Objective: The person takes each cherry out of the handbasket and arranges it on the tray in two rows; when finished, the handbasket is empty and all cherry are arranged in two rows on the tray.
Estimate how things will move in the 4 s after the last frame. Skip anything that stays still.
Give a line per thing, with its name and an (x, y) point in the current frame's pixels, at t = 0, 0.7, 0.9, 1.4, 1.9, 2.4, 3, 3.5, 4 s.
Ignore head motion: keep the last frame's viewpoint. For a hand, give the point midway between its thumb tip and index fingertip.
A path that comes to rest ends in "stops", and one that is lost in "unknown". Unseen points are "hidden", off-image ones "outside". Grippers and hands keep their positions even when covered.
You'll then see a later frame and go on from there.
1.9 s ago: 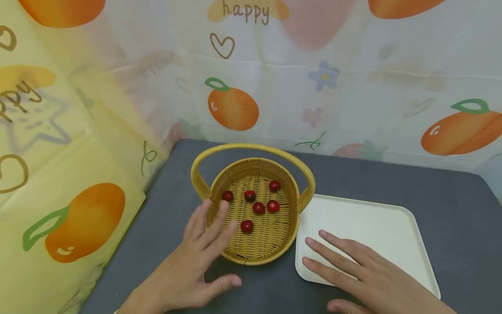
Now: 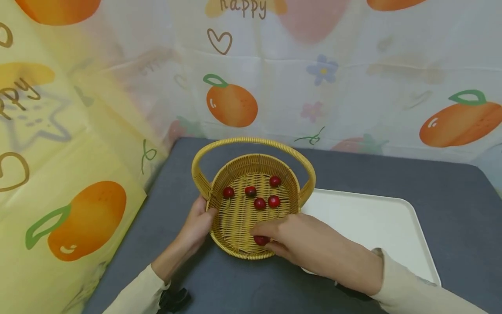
red cherry: (261, 239) (332, 227) (322, 219) (319, 212) stops
right hand: (258, 246) (323, 231) (315, 222) (312, 213) (313, 214) (318, 211) (289, 220) (248, 198) (248, 199)

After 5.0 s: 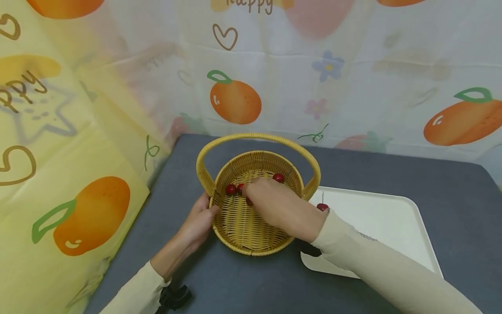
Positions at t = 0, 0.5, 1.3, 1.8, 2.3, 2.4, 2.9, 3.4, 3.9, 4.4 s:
red cherry: (249, 201) (295, 229) (358, 216) (353, 211) stops
right hand: (248, 203) (288, 232) (348, 219) (344, 214) (342, 213) (342, 213) (342, 214) (330, 219) (287, 223) (237, 185)

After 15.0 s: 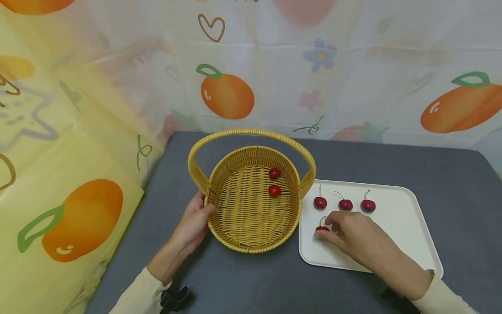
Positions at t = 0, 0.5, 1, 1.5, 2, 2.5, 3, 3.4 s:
right hand: (315, 231) (322, 222) (290, 212) (249, 186) (250, 184) (258, 181) (260, 185) (258, 185)

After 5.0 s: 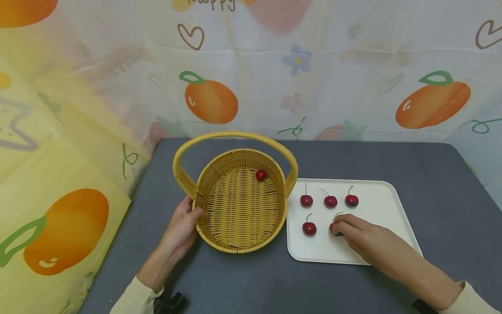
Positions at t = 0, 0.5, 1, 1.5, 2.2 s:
right hand: (334, 235) (328, 233) (331, 236) (332, 233) (271, 223)

